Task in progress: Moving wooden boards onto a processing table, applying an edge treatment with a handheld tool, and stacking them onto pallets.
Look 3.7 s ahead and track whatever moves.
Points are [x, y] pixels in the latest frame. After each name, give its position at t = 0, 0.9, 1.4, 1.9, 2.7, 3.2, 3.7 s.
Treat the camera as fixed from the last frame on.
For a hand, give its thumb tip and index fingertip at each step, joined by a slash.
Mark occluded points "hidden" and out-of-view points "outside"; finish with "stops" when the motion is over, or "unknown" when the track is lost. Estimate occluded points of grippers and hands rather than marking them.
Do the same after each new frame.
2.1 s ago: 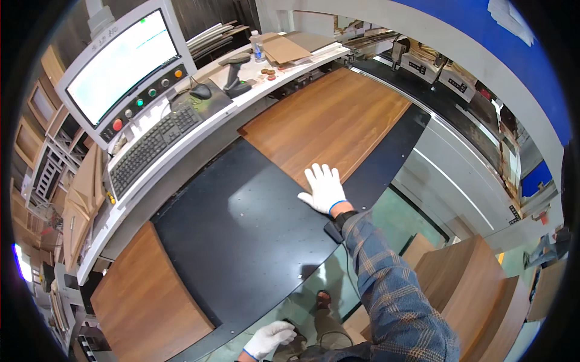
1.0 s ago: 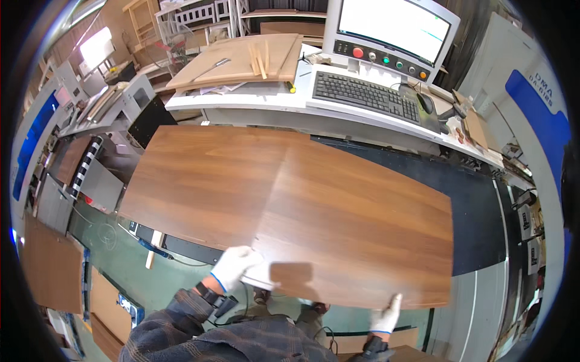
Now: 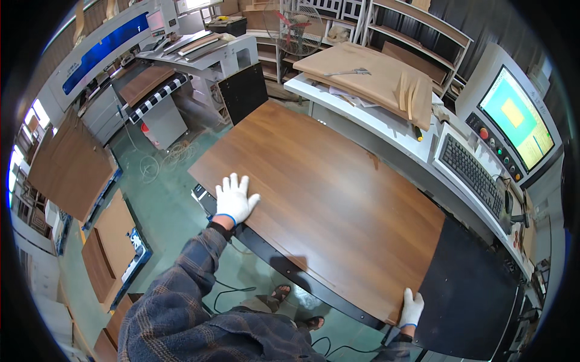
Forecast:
brown wood-grain board: [328, 201] [338, 207] [392, 237] stops
left hand: [259, 197]/[245, 177] [294, 211]/[296, 204] [360, 359]/[368, 355] outside outside outside outside
right hand: [409, 291]/[409, 295] [357, 329]/[358, 330] outside outside outside outside outside

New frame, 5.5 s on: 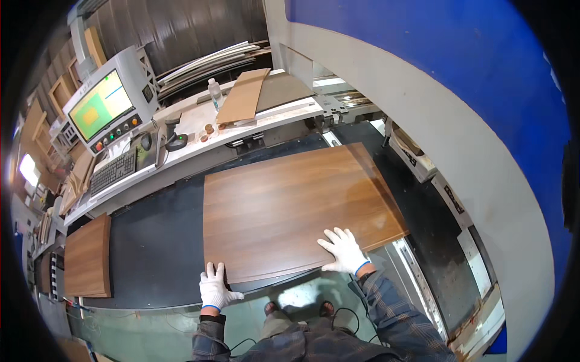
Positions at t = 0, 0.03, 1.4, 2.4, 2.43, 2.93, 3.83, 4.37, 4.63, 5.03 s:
brown wood-grain board: [299, 210] [302, 208] [311, 183] [280, 167] [278, 167] [250, 200] [145, 233] hidden hidden hidden
left hand: [239, 296]/[219, 266] [241, 295]/[220, 265] [267, 252]/[251, 234] [274, 250]/[258, 235] [274, 250]/[258, 234] [259, 257]/[247, 244] [153, 357]/[157, 356] [113, 312]/[121, 314] [108, 293]/[116, 303] [111, 290]/[118, 297]
right hand: [325, 267]/[323, 241] [326, 265]/[322, 239] [351, 216]/[355, 196] [356, 218]/[360, 197] [356, 218]/[360, 197] [344, 218]/[349, 201] [137, 295]/[134, 291] [111, 220]/[111, 209] [109, 210]/[114, 203] [111, 208]/[116, 201]

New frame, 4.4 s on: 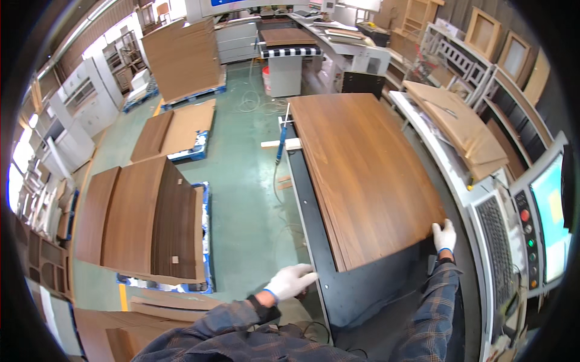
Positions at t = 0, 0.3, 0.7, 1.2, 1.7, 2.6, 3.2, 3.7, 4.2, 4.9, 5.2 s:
brown wood-grain board: [367, 167] [367, 171] [365, 172] [359, 168] [354, 152] stops
stack of brown wood-grain boards: [363, 176] [363, 179] [365, 177] [359, 173] [351, 156] stops
blue air blow gun: [283, 138] [283, 138] [283, 138] [283, 138] [290, 142] [288, 136] [323, 88] [386, 222] [443, 172] [299, 82] [274, 139]
left hand: [316, 277]/[312, 274] [342, 252]/[325, 255] [345, 252]/[336, 259] [337, 255]/[326, 263] [291, 146]/[283, 137] [274, 117]/[279, 117] [221, 153]/[227, 156] [227, 173]/[233, 180] [207, 171]/[210, 175] [203, 186]/[207, 189] [225, 163]/[229, 169]
right hand: [435, 225]/[446, 219] [440, 210]/[446, 212] [445, 215]/[449, 217] [442, 217]/[446, 219] [417, 266]/[428, 266] [278, 137]/[282, 139] [316, 90]/[323, 91] [387, 245]/[403, 250] [439, 181]/[448, 185] [284, 77]/[287, 81] [263, 134]/[271, 127]

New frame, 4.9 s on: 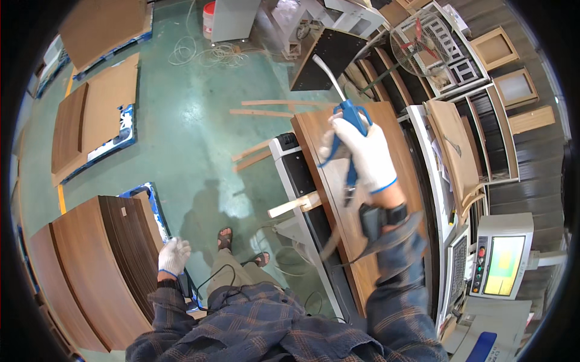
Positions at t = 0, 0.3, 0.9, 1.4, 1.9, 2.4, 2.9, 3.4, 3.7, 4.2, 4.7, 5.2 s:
brown wood-grain board: [362, 199] [362, 199] [362, 199] [370, 197] [367, 202] [351, 236] [327, 282] [303, 292] [286, 291] [171, 266] [139, 268] [128, 272]
stack of brown wood-grain boards: [358, 203] [358, 203] [358, 203] [366, 199] [363, 205] [347, 239] [325, 285] [305, 293] [289, 291] [175, 265] [141, 266] [130, 270]
blue air blow gun: [349, 122] [286, 193] hidden hidden hidden hidden hidden hidden hidden hidden hidden hidden
left hand: [172, 238]/[179, 239] [202, 218]/[209, 221] [292, 208]/[296, 205] [332, 111]/[314, 100] [344, 118]/[324, 124] [307, 182]/[287, 182] [244, 306]/[234, 305] [230, 322]/[218, 315] [215, 326]/[212, 322] [163, 351]/[165, 346] [164, 357]/[172, 353] [156, 352]/[167, 351]
right hand: [338, 121]/[335, 122] [274, 198]/[283, 184] [373, 254]/[378, 245] [400, 272]/[393, 278] [402, 275]/[394, 282] [407, 279]/[399, 285] [409, 284]/[404, 289] [408, 291]/[413, 281] [413, 281]/[413, 272] [288, 148]/[293, 138] [99, 164]/[115, 157] [75, 193]/[82, 185]

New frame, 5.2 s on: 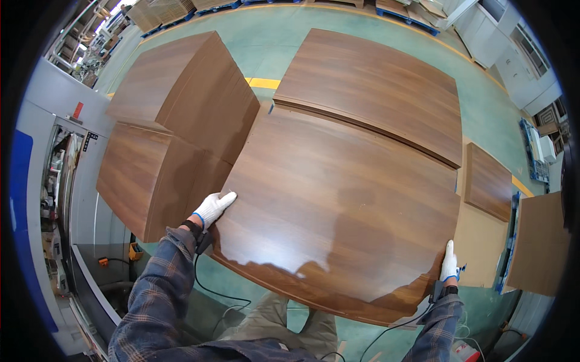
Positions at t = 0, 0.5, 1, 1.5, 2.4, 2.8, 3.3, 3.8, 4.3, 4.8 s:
brown wood-grain board: [340, 217] [341, 213] [345, 212] [353, 203] [350, 199] [347, 200] [357, 190] [362, 188] [362, 191] [358, 169]
stack of brown wood-grain boards: [340, 222] [339, 217] [343, 216] [350, 207] [350, 203] [348, 205] [358, 194] [362, 193] [362, 196] [359, 176]
left hand: [235, 194]/[229, 200] [213, 221]/[216, 226] [213, 221]/[221, 222] [224, 209]/[231, 213] [242, 205]/[239, 218] [246, 207]/[239, 218] [276, 124]/[267, 136] [280, 123]/[270, 132] [261, 232]/[265, 240] [296, 233]/[298, 244]
right hand: [454, 240]/[451, 243] [419, 315]/[411, 321] [415, 300]/[404, 291] [420, 284]/[405, 282] [442, 275]/[432, 276] [439, 277]/[434, 279] [468, 193]/[461, 201] [472, 193]/[469, 198] [373, 111]/[379, 105] [373, 101]/[382, 103]

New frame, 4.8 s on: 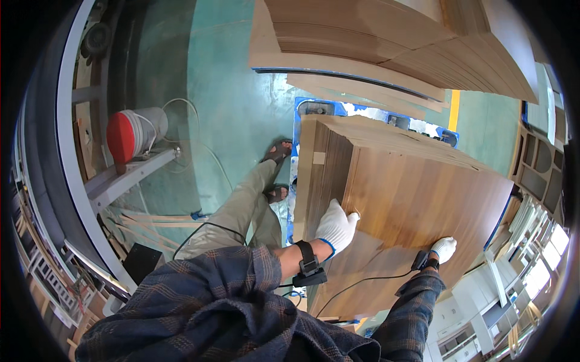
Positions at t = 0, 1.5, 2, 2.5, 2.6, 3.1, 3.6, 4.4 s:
brown wood-grain board: [399, 222] [376, 259] [380, 259] [396, 254] stops
stack of brown wood-grain boards: [391, 222] [369, 252] [374, 254] [385, 242] stops
left hand: [355, 212]/[335, 205] [289, 18]/[290, 26] [274, 8]/[277, 17] [270, 114]/[270, 126] [239, 169]/[237, 173] [159, 244]/[164, 227] [122, 280]/[124, 265] [180, 300]/[188, 292]
right hand: [452, 236]/[448, 241] [307, 307]/[307, 293] [293, 318]/[299, 306] [296, 298]/[298, 290] [312, 264]/[308, 256] [326, 263]/[332, 257] [159, 199]/[167, 180] [146, 221]/[145, 209]

